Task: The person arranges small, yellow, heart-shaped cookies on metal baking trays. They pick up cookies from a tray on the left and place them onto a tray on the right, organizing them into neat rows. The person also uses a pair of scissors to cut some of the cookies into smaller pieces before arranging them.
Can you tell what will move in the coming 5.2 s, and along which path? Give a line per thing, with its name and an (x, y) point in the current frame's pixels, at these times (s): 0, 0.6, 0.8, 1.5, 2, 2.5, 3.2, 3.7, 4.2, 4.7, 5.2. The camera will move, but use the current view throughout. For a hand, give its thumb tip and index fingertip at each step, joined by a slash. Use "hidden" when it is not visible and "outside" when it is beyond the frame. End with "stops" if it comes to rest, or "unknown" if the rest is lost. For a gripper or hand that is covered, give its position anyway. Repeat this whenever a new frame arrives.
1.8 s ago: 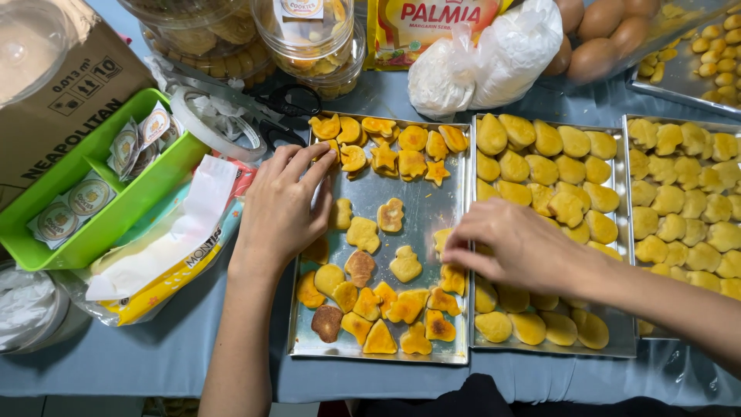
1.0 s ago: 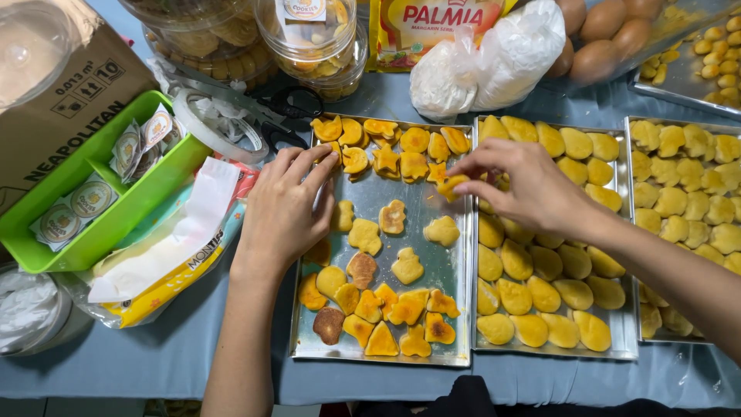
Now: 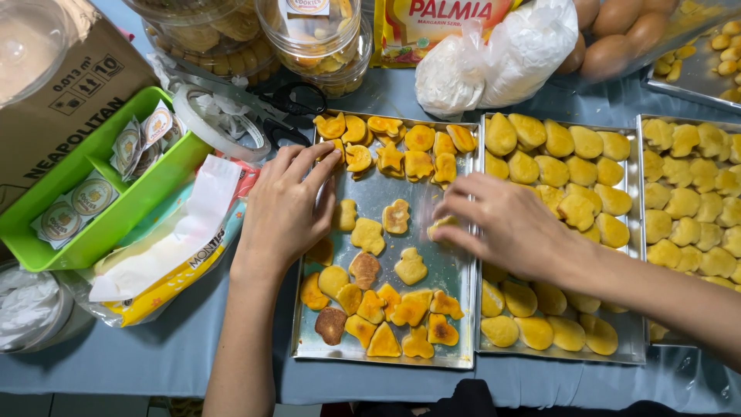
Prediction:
ridged orange glazed cookie: (446, 305) (450, 301) (469, 196) (465, 175) (464, 169) (464, 169) hidden hidden hidden hidden hidden
lobed orange glazed cookie: (404, 312) (404, 312) (404, 312) (404, 312) (406, 310) (466, 188) (462, 170) stops
bell-shaped glazed cookie: (442, 330) (442, 330) (442, 330) (442, 330) (442, 330) (442, 330) (442, 330) (442, 330) (443, 332) (382, 180) (325, 204)
left hand: (326, 182)/(340, 156) (331, 187)/(336, 155) (330, 184)/(336, 154) (329, 182)/(340, 157) (329, 182)/(340, 157) (330, 184)/(334, 155) (330, 183)/(336, 154) (331, 181)/(335, 153) (332, 180)/(335, 152) (319, 190)/(317, 205) (294, 159)/(306, 175)
right hand: (439, 234)/(446, 220) (450, 312)/(440, 302) (475, 192)/(468, 169) (469, 183)/(467, 163) (418, 321)/(418, 297) (451, 210)/(483, 188) (462, 192)/(473, 162) (447, 199)/(456, 166) (450, 346)/(446, 326) (385, 190)/(371, 178) (331, 215)/(323, 189)

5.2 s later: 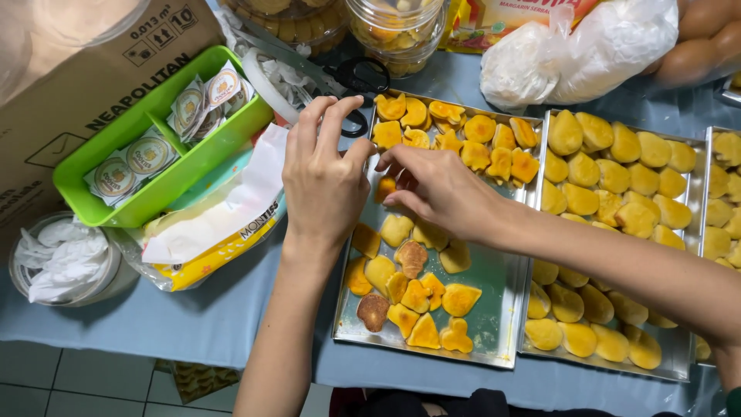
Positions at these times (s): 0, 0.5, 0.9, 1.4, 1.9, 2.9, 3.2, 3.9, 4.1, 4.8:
bell-shaped glazed cookie: (386, 188) (375, 160) (382, 172) hidden hidden hidden hidden hidden hidden hidden
oval yellow glazed cookie: (396, 286) (396, 286) (396, 279) (394, 182) (383, 163) (384, 156) (385, 157) hidden hidden hidden
crescent orange glazed cookie: (358, 277) (358, 277) (358, 277) (358, 277) (358, 277) (358, 277) (356, 282) (423, 177) (425, 176) (411, 174)
left hand: (357, 138)/(366, 155) (364, 142)/(368, 152) (361, 143)/(368, 149) (359, 145)/(368, 149) (360, 143)/(369, 146) (362, 145)/(371, 145) (363, 146)/(372, 145) (380, 167)/(386, 165) stops
right hand: (386, 199)/(380, 172) (385, 179)/(382, 175) (382, 298)/(385, 279) (398, 193)/(394, 170) (381, 179)/(374, 160) (382, 186)/(375, 171) (360, 294)/(367, 262) (441, 178)/(439, 169) (440, 177)/(440, 171) (412, 228)/(407, 191)

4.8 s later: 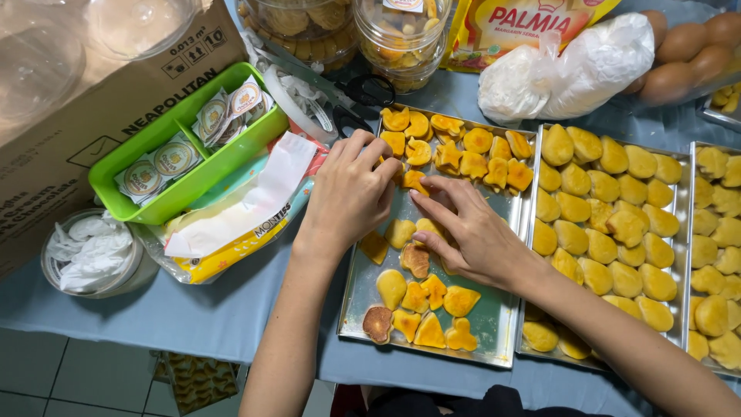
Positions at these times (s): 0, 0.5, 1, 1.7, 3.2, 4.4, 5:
star-like orange glazed cookie: (434, 291) (435, 293) (450, 307) (419, 180) stops
teardrop glazed cookie: (461, 300) (461, 300) (461, 300) (461, 300) (489, 336) (445, 197) (441, 184)
pale cookie with browned patches: (455, 216) (455, 216) (455, 216) (455, 216) (479, 300) (487, 295) (487, 295)
left hand: (386, 174)/(394, 169) (391, 174)/(388, 173) (395, 174)/(394, 174) (393, 175)/(396, 173) (400, 176)/(398, 174) (409, 187)/(417, 181) (408, 188)/(416, 181)
right hand: (416, 230)/(411, 196) (430, 315)/(425, 284) (450, 319)/(435, 293) (430, 177)/(425, 156) (490, 350)/(461, 283) (453, 213)/(455, 194) (449, 210)/(452, 202)

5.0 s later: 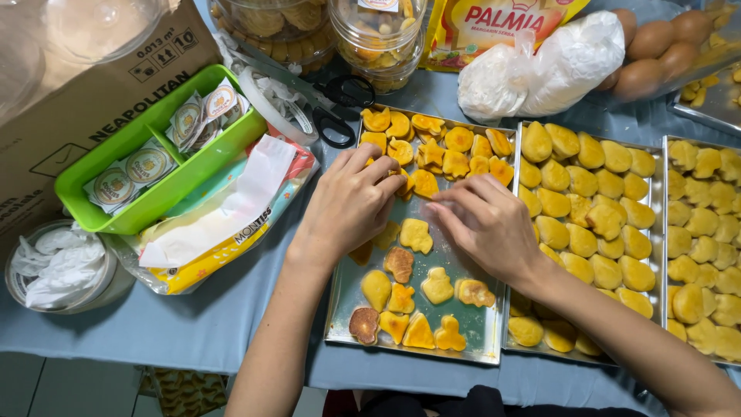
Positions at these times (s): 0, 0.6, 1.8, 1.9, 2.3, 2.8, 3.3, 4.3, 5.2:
spade-shaped glazed cookie: (401, 299) (401, 295) (430, 177) stops
triangular glazed cookie: (419, 332) (419, 332) (419, 332) (419, 334) (429, 328) (416, 335) (439, 254) (447, 190) (451, 191)
right hand: (434, 209)/(436, 201) (407, 310)/(398, 274) (432, 339)/(424, 314) (424, 339)/(413, 313) (437, 306)/(420, 302) (429, 335)/(400, 316) (449, 265)/(447, 257) (471, 200)/(453, 196) (467, 322)/(458, 325)

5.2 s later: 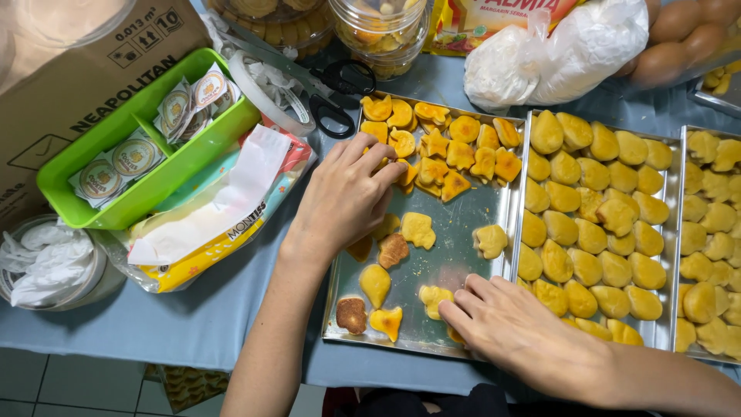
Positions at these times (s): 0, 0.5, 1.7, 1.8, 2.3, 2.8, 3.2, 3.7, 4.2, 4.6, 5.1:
club-shaped glazed cookie: (456, 332) (454, 189) (455, 181) stops
tulip-shaped glazed cookie: (387, 322) (387, 322) (388, 322) (400, 301) (492, 194) (482, 189) (477, 188) (477, 192) (476, 192) (477, 191) (485, 202)
left hand: (388, 177)/(397, 171) (387, 179)/(396, 171) (386, 177)/(397, 169) (386, 178)/(398, 170) (386, 178)/(397, 171) (385, 179)/(397, 169) (384, 177)/(396, 169) (359, 153)/(378, 138) (363, 171)/(397, 148) (365, 173)/(399, 148) (358, 195)/(399, 144)
right hand: (469, 320)/(460, 323) (470, 203)/(463, 188) (390, 329)/(389, 311) (408, 310)/(398, 294) (506, 197)/(506, 189) (487, 200)/(509, 191) (486, 203)/(497, 189) (479, 211)/(479, 188) (486, 203)/(485, 195) (485, 205)/(482, 191) (501, 227)/(491, 203)

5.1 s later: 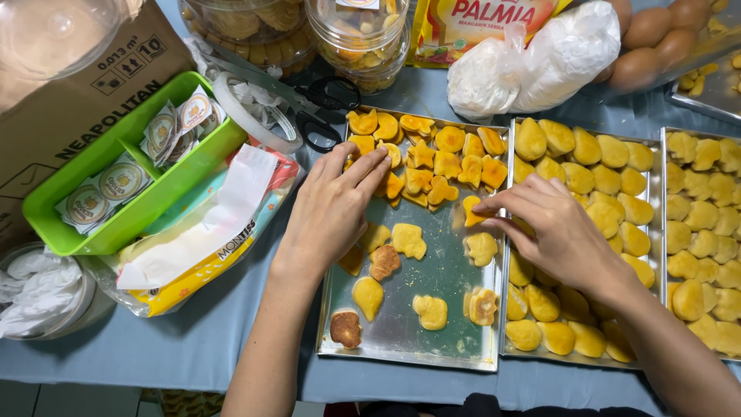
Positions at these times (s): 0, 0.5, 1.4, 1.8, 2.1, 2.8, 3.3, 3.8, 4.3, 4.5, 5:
tulip-shaped glazed cookie: (472, 211) (463, 196) stops
pale rounded lobed cookie: (480, 248) (480, 248) (478, 250) (471, 278) (462, 292) (468, 292) (473, 292) (469, 272) (455, 252) (438, 243) (377, 223)
small pale yellow cookie: (375, 236) (375, 236) (375, 236) (375, 236) (375, 236) (401, 256) (419, 269) (402, 268) (364, 223) (353, 208) (351, 205)
pale flower-shaped cookie: (408, 240) (408, 240) (408, 240) (408, 240) (408, 240) (428, 270) (433, 276) (433, 276) (433, 276) (433, 276) hidden
pale teardrop cookie: (367, 295) (367, 295) (367, 295) (367, 295) (367, 295) (416, 318) stops
light brown cookie: (384, 262) (384, 262) (384, 262) (384, 262) (384, 262) (395, 280) (403, 294) (384, 291) hidden hidden hidden
left hand: (348, 208)/(386, 156) (352, 190)/(385, 163) (374, 161)/(383, 146) (374, 164)/(384, 156) (386, 188)/(406, 187) (428, 292)/(432, 265) (423, 305)/(432, 253) (414, 281)/(413, 262) (372, 247)/(376, 232) (368, 250)/(365, 218) (357, 267)/(355, 220)
right hand: (490, 234)/(479, 210) (474, 206)/(471, 196) (483, 266)/(475, 241) (471, 332)/(467, 271) (469, 324)/(468, 285) (472, 331)/(464, 313) (491, 311)/(489, 288) (481, 315)/(481, 293) (470, 328)/(469, 266) (445, 334)/(445, 260) (384, 311)/(376, 238)

